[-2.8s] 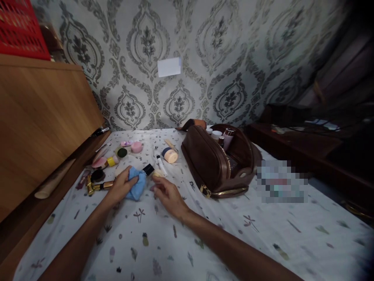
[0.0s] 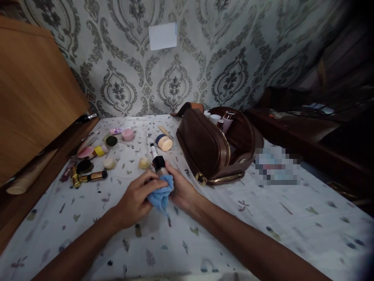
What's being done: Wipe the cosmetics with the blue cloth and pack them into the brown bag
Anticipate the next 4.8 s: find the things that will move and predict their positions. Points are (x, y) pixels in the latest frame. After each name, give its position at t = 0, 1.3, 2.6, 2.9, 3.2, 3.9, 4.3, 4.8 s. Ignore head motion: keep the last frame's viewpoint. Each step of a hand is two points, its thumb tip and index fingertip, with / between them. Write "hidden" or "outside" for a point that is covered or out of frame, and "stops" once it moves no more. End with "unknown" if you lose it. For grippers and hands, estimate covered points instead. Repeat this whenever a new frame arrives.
blue cloth: (161, 194) (151, 182) (159, 188) (165, 199) (167, 197) (139, 170) (140, 175) (141, 176)
foundation bottle with black cap: (161, 169) (161, 176) (164, 169) (166, 168) (166, 170) (159, 183) (157, 185) (157, 180)
left hand: (154, 191)/(170, 185) (148, 180)/(158, 174) (151, 190)/(168, 180) (159, 195)/(176, 195) (165, 197)/(170, 197) (141, 164)/(143, 158) (147, 168)/(148, 168) (149, 168)/(148, 168)
right hand: (162, 160)/(160, 171) (160, 161)/(158, 169) (163, 158)/(161, 164) (168, 158)/(160, 163) (166, 164)/(158, 165) (154, 167)/(153, 179) (143, 192)/(146, 181) (150, 189)/(151, 174)

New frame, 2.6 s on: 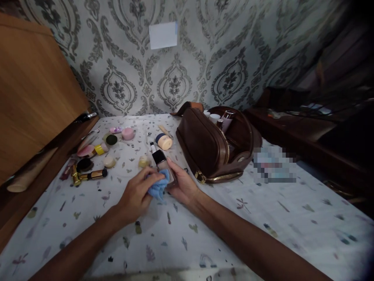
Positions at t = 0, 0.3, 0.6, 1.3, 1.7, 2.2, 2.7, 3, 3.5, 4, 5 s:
blue cloth: (159, 186) (165, 197) (167, 194) (139, 168) (140, 173) (141, 174) (141, 174) (143, 177) (153, 184) (160, 175) (159, 170)
foundation bottle with black cap: (164, 167) (166, 166) (166, 169) (159, 181) (157, 183) (157, 178) (157, 177) (157, 179) (169, 180) (205, 178) (261, 133)
left hand: (151, 187)/(167, 178) (159, 193)/(175, 192) (164, 194)/(169, 194) (141, 162)/(143, 156) (148, 166)/(148, 166) (149, 166)/(148, 166) (149, 167)/(150, 166) (151, 173)/(154, 165) (155, 179)/(161, 168) (164, 185)/(164, 149) (216, 170)/(241, 166)
right hand: (163, 157)/(161, 162) (167, 157)/(160, 162) (166, 162)/(158, 163) (154, 165)/(153, 177) (143, 190)/(146, 179) (150, 187)/(150, 172) (149, 186)/(149, 173) (149, 187)/(151, 177) (163, 195)/(165, 173) (199, 187)/(203, 157) (250, 139)/(255, 121)

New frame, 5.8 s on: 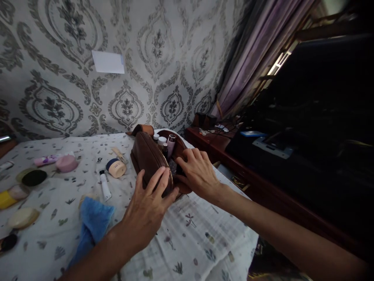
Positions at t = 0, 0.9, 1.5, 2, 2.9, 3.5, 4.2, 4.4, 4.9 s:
left hand: (164, 197)/(177, 187) (180, 165)/(180, 167) (183, 167)/(183, 169) (182, 168)/(183, 169) (174, 157)/(182, 160) (177, 171)/(173, 168) (184, 170)/(183, 160) (184, 170)/(182, 160) (181, 169)/(182, 157)
right hand: (177, 173)/(179, 162) (188, 170)/(187, 163) (188, 156)/(185, 158) (179, 158)/(184, 158) (184, 171)/(182, 165) (181, 167)/(180, 165) (189, 172)/(186, 161) (191, 171)/(186, 166) (192, 170)/(185, 167)

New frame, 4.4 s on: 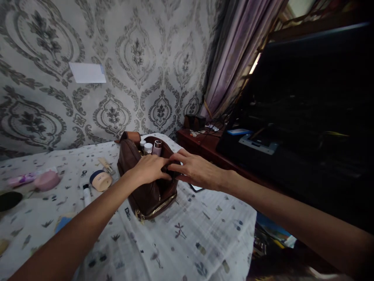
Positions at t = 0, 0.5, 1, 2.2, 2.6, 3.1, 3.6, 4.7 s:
blue cloth: (63, 224) (63, 224) (63, 224) (53, 265) (51, 268) (72, 226) (70, 215) (82, 224)
left hand: (170, 177)/(168, 165) (165, 176)/(167, 163) (157, 167)/(159, 168) (65, 256)/(75, 249) (62, 262)/(69, 248) (80, 224)/(82, 214) (74, 217)/(74, 206) (86, 218)/(90, 214)
right hand: (175, 177)/(170, 172) (175, 177)/(169, 174) (177, 177)/(167, 171) (87, 225)/(79, 212) (81, 228)/(86, 224) (85, 226)/(87, 222) (84, 219)/(83, 214) (98, 213)/(89, 209)

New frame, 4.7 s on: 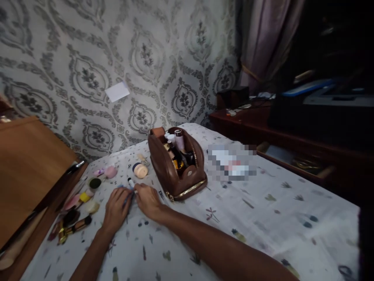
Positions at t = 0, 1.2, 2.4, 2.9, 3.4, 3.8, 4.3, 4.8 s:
blue cloth: (128, 198) (117, 199) (112, 197) (110, 193) (114, 201) (112, 205) (114, 202) (115, 202)
peach jar with navy lid: (140, 170) (132, 176) (131, 178) (133, 178) (127, 190) (129, 199) (129, 195) (131, 192)
left hand: (131, 196)/(134, 194) (125, 197)/(130, 196) (116, 196)/(122, 194) (109, 193)/(115, 187) (110, 190)/(117, 185) (110, 189)/(116, 189) (112, 191)/(118, 189) (123, 198)/(122, 186)
right hand: (139, 194)/(133, 191) (131, 181)/(130, 173) (128, 180)/(131, 178) (129, 184)/(132, 169) (120, 201)/(118, 184) (122, 212)/(117, 197) (122, 207)/(125, 188) (122, 206)/(121, 190)

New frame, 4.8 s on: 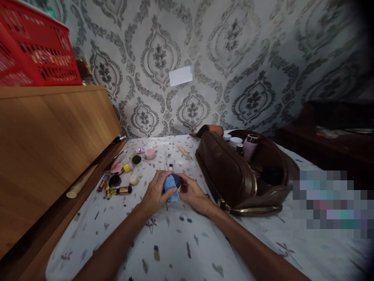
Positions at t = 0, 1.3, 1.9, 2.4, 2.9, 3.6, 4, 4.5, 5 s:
blue cloth: (171, 188) (161, 181) (148, 158) (153, 155) (152, 157) (150, 161) (153, 169) (163, 195) (145, 189)
peach jar with navy lid: (177, 183) (182, 174) stops
round pink jar: (150, 154) (150, 154) (150, 154) hidden hidden (155, 165) (158, 169) (162, 175) (158, 180)
left hand: (175, 186)/(174, 173) (159, 181)/(166, 172) (147, 161)/(151, 154) (157, 154)/(154, 151) unknown
right hand: (172, 193)/(169, 176) (180, 180)/(184, 166) (181, 183)/(184, 166) (166, 204)/(160, 191) (161, 220)/(164, 209) (159, 218)/(164, 206) (160, 216)/(162, 208) (174, 188)/(169, 184) (174, 191)/(167, 184)

